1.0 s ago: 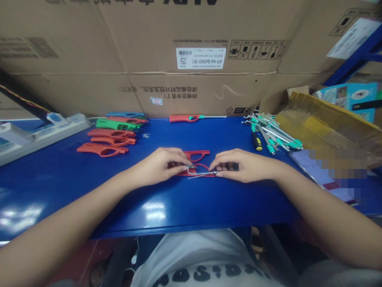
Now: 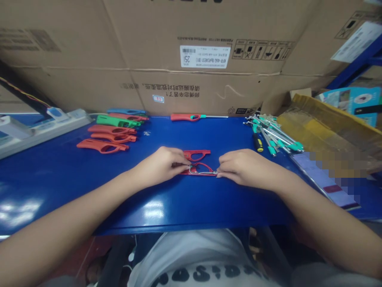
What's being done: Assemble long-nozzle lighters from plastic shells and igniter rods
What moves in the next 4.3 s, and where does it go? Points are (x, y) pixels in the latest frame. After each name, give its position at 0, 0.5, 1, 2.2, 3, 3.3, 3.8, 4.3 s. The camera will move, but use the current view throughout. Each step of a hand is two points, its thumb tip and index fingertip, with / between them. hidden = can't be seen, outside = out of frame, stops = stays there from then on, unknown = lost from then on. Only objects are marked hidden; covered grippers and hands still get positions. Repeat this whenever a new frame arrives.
red lighter shell half with wiring: (193, 171) (193, 169) (192, 169) (189, 176) (188, 178) (190, 178) (188, 178) (187, 178)
left hand: (190, 167)/(193, 168) (190, 165)/(192, 167) (186, 167)/(188, 171) (187, 171)/(186, 174) (186, 174)/(187, 175) (192, 175)/(196, 170) (194, 182)/(197, 182) (194, 182)/(195, 183)
right hand: (218, 173)/(225, 178) (221, 173)/(225, 178) (220, 175)/(226, 181) (206, 170)/(208, 172) (212, 177)/(205, 177) stops

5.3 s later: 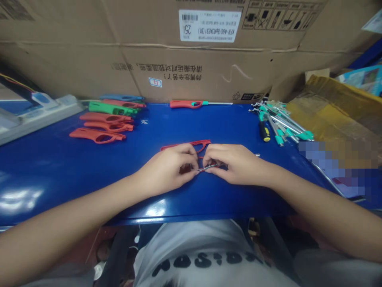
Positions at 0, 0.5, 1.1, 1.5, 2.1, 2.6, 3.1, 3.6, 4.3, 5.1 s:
left hand: (195, 171)/(198, 174) (197, 170)/(199, 173) (199, 170)/(199, 172) (199, 170)/(199, 171) (199, 171)/(199, 172) (199, 170)/(199, 171) (197, 169)/(201, 171) (196, 175)/(199, 178) (189, 171)/(196, 171) (188, 172)/(189, 172)
right hand: (210, 169)/(206, 168) (210, 169)/(209, 168) (210, 166)/(210, 167) (215, 169)/(209, 169) (215, 168)/(209, 170) (213, 166)/(209, 169) (211, 166)/(210, 168) (213, 166)/(211, 168) (213, 166)/(211, 168) (221, 164)/(218, 165)

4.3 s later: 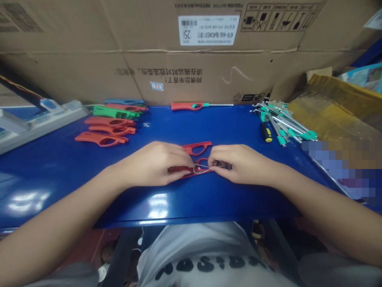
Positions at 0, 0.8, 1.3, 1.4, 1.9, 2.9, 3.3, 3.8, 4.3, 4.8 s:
red lighter shell half with wiring: (191, 171) (195, 168) (199, 166) (200, 166) (197, 166) (196, 164) (196, 165) (196, 164) (195, 166) (193, 166)
metal nozzle rod with green collar: hidden hidden (227, 164) (227, 164) (235, 162) (243, 160) (242, 159) (242, 160) (242, 162) (237, 162)
green plastic trigger: hidden hidden hidden hidden hidden hidden hidden hidden (240, 129) (225, 142)
left hand: (190, 173)/(198, 173) (189, 174)/(191, 174) (193, 177)/(190, 180) (193, 177)/(190, 180) (187, 172)/(190, 173) (188, 170)/(191, 166) (187, 172)/(192, 167) (187, 172)/(193, 166) (189, 178)/(193, 165) (190, 173)/(199, 160)
right hand: (215, 168)/(213, 169) (222, 166)/(219, 167) (219, 168)/(218, 172) (220, 167)/(218, 170) (231, 140)/(224, 139) (266, 115)/(262, 115) (262, 115)/(262, 111) (264, 119)/(265, 117) (240, 129)/(242, 129) (228, 147)/(232, 147)

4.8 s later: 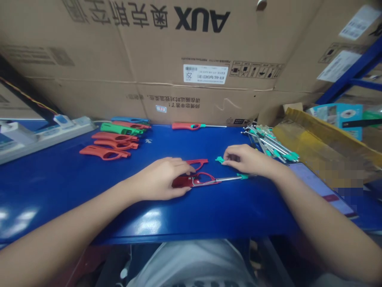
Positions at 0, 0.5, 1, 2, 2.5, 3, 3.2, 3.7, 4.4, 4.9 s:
metal nozzle rod with green collar: (230, 179) (223, 179) hidden hidden hidden (221, 182) (220, 180) (225, 176) (222, 180) (221, 182)
green plastic trigger: (220, 160) (203, 180) (204, 180) (200, 180) (200, 181) (201, 185) (200, 184) (198, 181) stops
left hand: (188, 189)/(196, 176) (189, 189)/(196, 181) (189, 190)/(197, 180) (188, 189)/(197, 181) (190, 191)/(200, 178) (198, 182)/(199, 180) (197, 182)/(200, 178) (191, 188)/(197, 175) (190, 185)/(194, 187) (192, 187)/(198, 187)
right hand: (222, 165)/(226, 165) (211, 182)/(210, 184) (213, 179)/(211, 184) (211, 181)/(210, 185) (208, 184)/(209, 188) (210, 186)/(212, 181) (212, 187)/(212, 180) (219, 180)/(216, 179) (213, 185)/(210, 183) (211, 186)/(207, 186)

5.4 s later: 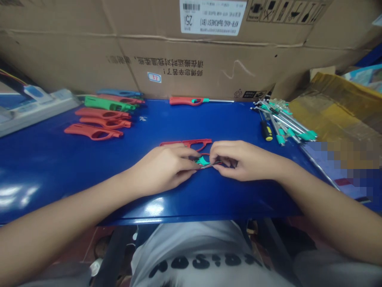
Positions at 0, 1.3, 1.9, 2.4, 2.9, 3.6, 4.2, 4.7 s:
metal nozzle rod with green collar: (226, 162) (227, 162) (237, 155) (239, 154) (242, 156) stops
empty red lighter shell half: (187, 143) (187, 143) (187, 143) (187, 143) (187, 143) (187, 143) (192, 140) (195, 131)
left hand: (195, 170)/(202, 170) (195, 172)/(200, 171) (192, 169)/(200, 166) (186, 169)/(206, 166) (187, 165)/(200, 158) (187, 162)/(196, 155) (187, 151)/(190, 142) (190, 158)/(195, 135)
right hand: (219, 167)/(216, 168) (218, 172)/(218, 172) (242, 125)/(235, 114) (274, 117)/(269, 110) (282, 126)/(279, 123) (289, 116)/(284, 111) (286, 123)/(282, 117) unknown

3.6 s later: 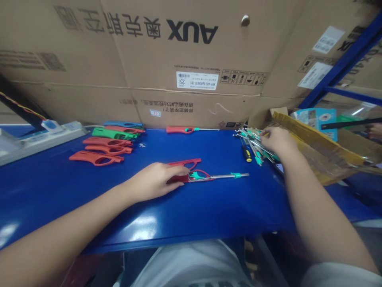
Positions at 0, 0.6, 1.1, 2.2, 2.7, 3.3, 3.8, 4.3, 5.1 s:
metal nozzle rod with green collar: (228, 176) (228, 176) (228, 176) (221, 175) (218, 175) hidden hidden hidden hidden
small translucent white part: hidden hidden hidden (196, 174) (194, 173) (190, 167) (186, 166) (188, 169) (188, 174)
empty red lighter shell half: (181, 163) (185, 163) (188, 156) stops
left hand: (182, 183)/(189, 176) (181, 173)/(184, 165) (184, 179)/(189, 159) (195, 183)/(197, 181) (194, 184)/(195, 179) (193, 176)/(190, 178) (194, 174)/(187, 174) (193, 172)/(188, 178) (194, 178)/(191, 183)

